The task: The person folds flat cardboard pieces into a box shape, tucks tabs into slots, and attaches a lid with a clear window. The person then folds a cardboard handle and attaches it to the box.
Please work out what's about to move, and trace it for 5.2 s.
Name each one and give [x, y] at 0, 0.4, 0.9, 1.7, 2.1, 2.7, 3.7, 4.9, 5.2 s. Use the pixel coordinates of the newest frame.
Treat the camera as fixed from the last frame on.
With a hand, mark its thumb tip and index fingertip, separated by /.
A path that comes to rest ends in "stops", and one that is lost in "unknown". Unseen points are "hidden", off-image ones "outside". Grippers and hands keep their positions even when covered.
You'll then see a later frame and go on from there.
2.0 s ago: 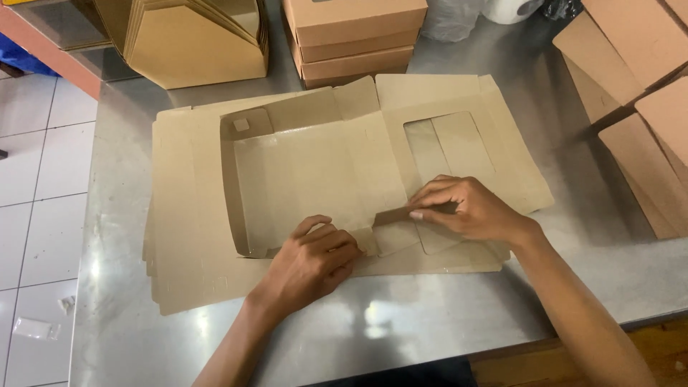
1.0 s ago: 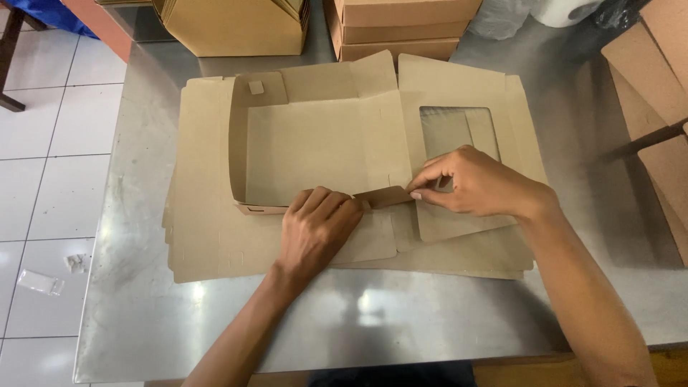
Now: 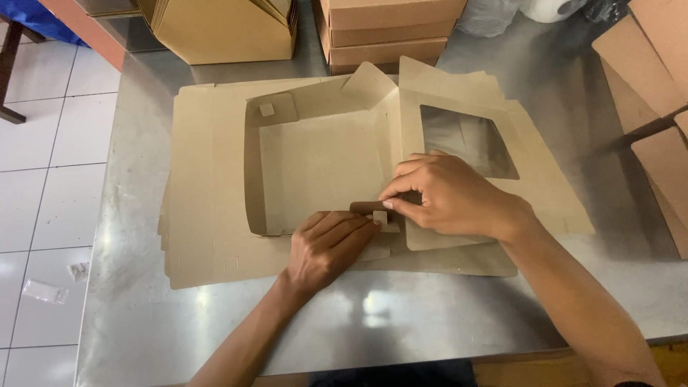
cardboard box with window lid: [376, 156] [374, 160] [378, 157] [382, 149] [383, 151] [385, 151] [383, 155] [363, 181] [370, 177]
left hand: [370, 229]/[375, 230] [370, 230]/[377, 229] [373, 232]/[377, 231] [366, 223]/[371, 227] [362, 217]/[368, 222] [367, 225]/[367, 217] [364, 228]/[357, 226] [312, 139]/[306, 97] [318, 106]/[306, 107]
right hand: [392, 203]/[388, 208] [386, 205]/[390, 215] [389, 205]/[398, 216] [378, 206]/[383, 212] [378, 212]/[385, 219] [382, 230]/[386, 221] [383, 224]/[386, 227] [410, 263]/[398, 279] [441, 246]/[409, 241]

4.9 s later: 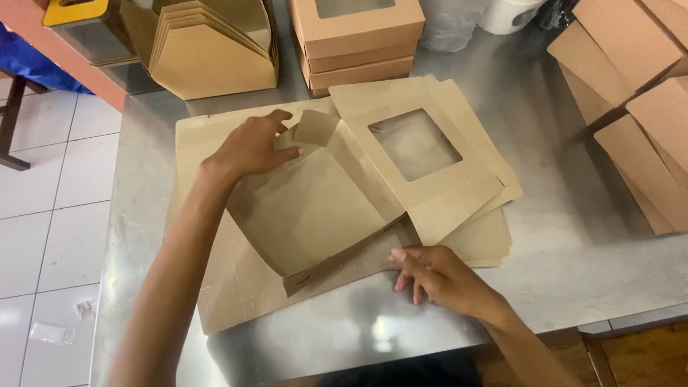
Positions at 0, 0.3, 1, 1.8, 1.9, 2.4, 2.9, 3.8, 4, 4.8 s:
cardboard box with window lid: [349, 188] [351, 181] [357, 150] [368, 153] [371, 148] [380, 147] [376, 125] [350, 143] [352, 143] [358, 142]
left hand: [298, 154]/[289, 117] [299, 123]/[288, 124] [298, 208]/[265, 173] [424, 249]/[384, 184] [434, 271]/[395, 193] [378, 211]/[386, 204] [390, 169]/[392, 162] [359, 196]/[367, 189] [363, 196]/[368, 194] [370, 189]/[373, 189]
right hand: [394, 255]/[387, 274] [422, 238]/[395, 238] [463, 67]/[454, 74] [392, 79]/[376, 60] [423, 118]/[399, 113] [428, 215]/[418, 204] [424, 186]/[430, 176] [376, 206]/[380, 203] [375, 203]/[378, 204] [383, 201]/[388, 217]

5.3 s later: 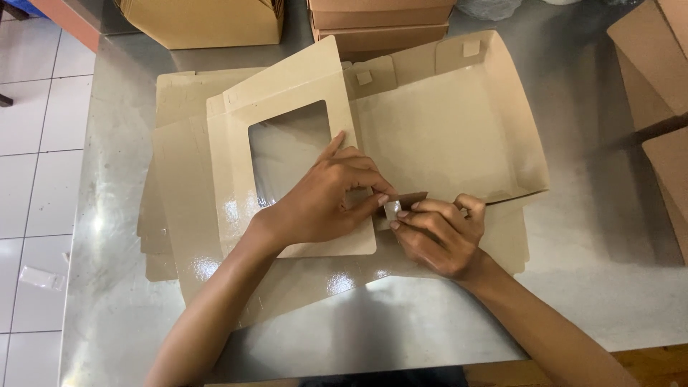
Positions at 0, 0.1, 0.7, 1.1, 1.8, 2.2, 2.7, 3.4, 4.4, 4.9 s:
cardboard box with window lid: [371, 138] [372, 139] [367, 144] [365, 144] [367, 148] [370, 143] [372, 143] [374, 143] [338, 183] [346, 164]
left hand: [382, 199]/[388, 201] [383, 201]/[390, 204] [386, 238]/[387, 219] [375, 225]/[382, 217] [359, 222]/[375, 230] [360, 224]/[374, 237] [363, 219]/[376, 226] [357, 215]/[384, 213] [324, 304]/[306, 295] [289, 253]/[287, 233]
right hand: [393, 213]/[398, 231] [392, 213]/[397, 232] [395, 212]/[398, 232] [396, 207]/[407, 208] [401, 213]/[407, 221] [404, 211]/[404, 221] [402, 214]/[406, 220] [404, 227]/[402, 212] [345, 267]/[343, 235] [401, 106]/[410, 92]

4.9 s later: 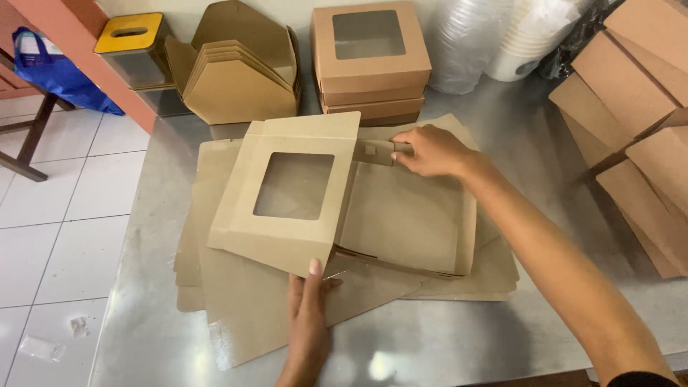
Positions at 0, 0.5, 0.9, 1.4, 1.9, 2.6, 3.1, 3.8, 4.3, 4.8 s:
cardboard box with window lid: [355, 199] [350, 196] [346, 196] [360, 169] [369, 160] [376, 160] [379, 162] [394, 165] [401, 169] [401, 171]
left hand: [312, 267]/[308, 258] [257, 214]/[267, 235] [235, 213]/[248, 224] [287, 139]/[277, 140] [311, 127]/[300, 117] [351, 147]/[327, 100] [331, 111]/[302, 88] [429, 79]/outside [450, 105]/[454, 55] [454, 108]/[409, 94]
right hand: [395, 154]/[401, 145] [436, 189]/[428, 197] [429, 200]/[417, 183] [428, 193]/[434, 181] [442, 115]/[448, 101] [423, 113]/[434, 122] [461, 98]/[488, 81] [494, 81]/[509, 120] [496, 76]/[494, 102] [455, 117]/[444, 107]

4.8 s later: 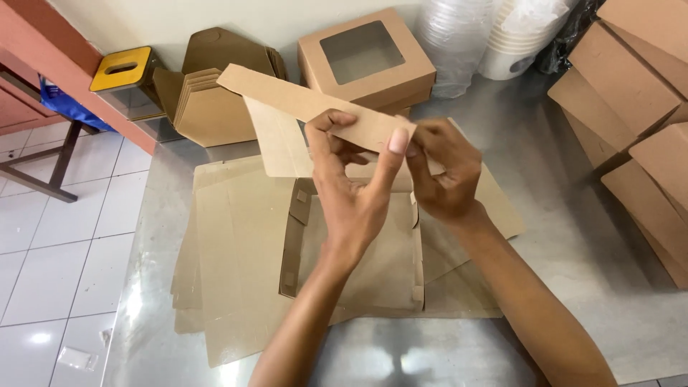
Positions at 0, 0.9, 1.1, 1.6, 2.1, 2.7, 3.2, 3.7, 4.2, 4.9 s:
cardboard box with window lid: [355, 199] [351, 183] [344, 177] [342, 174] [341, 174] [337, 177] [334, 177] [328, 185] [332, 190] [335, 188]
left hand: [395, 137]/[354, 123] [372, 164]/[365, 154] [367, 163]/[363, 150] [379, 170]/[373, 168] [380, 168]/[373, 173] [384, 171]/[377, 170] [378, 169]/[373, 172] [379, 173]/[375, 181] [390, 180]/[383, 185] [392, 180]/[390, 179]
right hand: [410, 139]/[401, 128] [404, 145]/[404, 140] [395, 156]/[398, 148] [400, 156]/[398, 152] [399, 156]/[397, 152] [393, 159]/[393, 151] [390, 165]/[392, 157] [390, 165]/[387, 156] [403, 165]/[400, 160] [403, 177]/[401, 164]

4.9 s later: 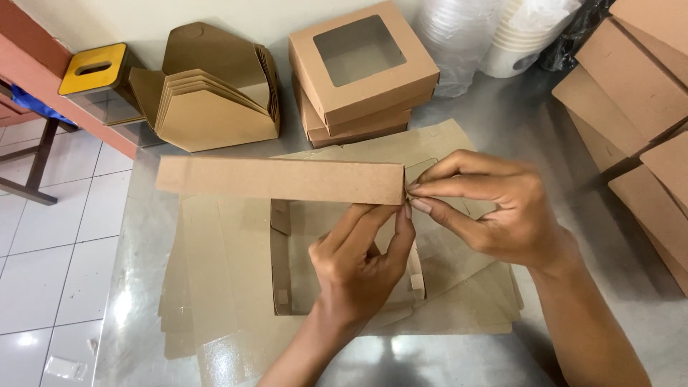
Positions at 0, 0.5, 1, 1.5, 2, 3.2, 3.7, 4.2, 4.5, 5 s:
cardboard box with window lid: [339, 217] [337, 203] [330, 215] [332, 208] [330, 198] [332, 204] [327, 221] [329, 206] [333, 195] [326, 195]
left hand: [402, 208]/[400, 208] [397, 197]/[391, 191] [393, 194]/[389, 214] [399, 194]/[386, 182] [373, 183]/[362, 183] [395, 189]/[387, 185] [387, 182]/[374, 180] [401, 189]/[391, 172] [400, 183]/[385, 179] [376, 176]/[371, 178]
right hand: [415, 205]/[413, 191] [406, 185]/[410, 182] [406, 180]/[404, 181] [408, 174]/[410, 171] [397, 173]/[395, 169] [404, 179]/[414, 173] [405, 175]/[411, 172] [406, 172]/[410, 168] [405, 178]/[396, 173] [387, 191]/[384, 143]

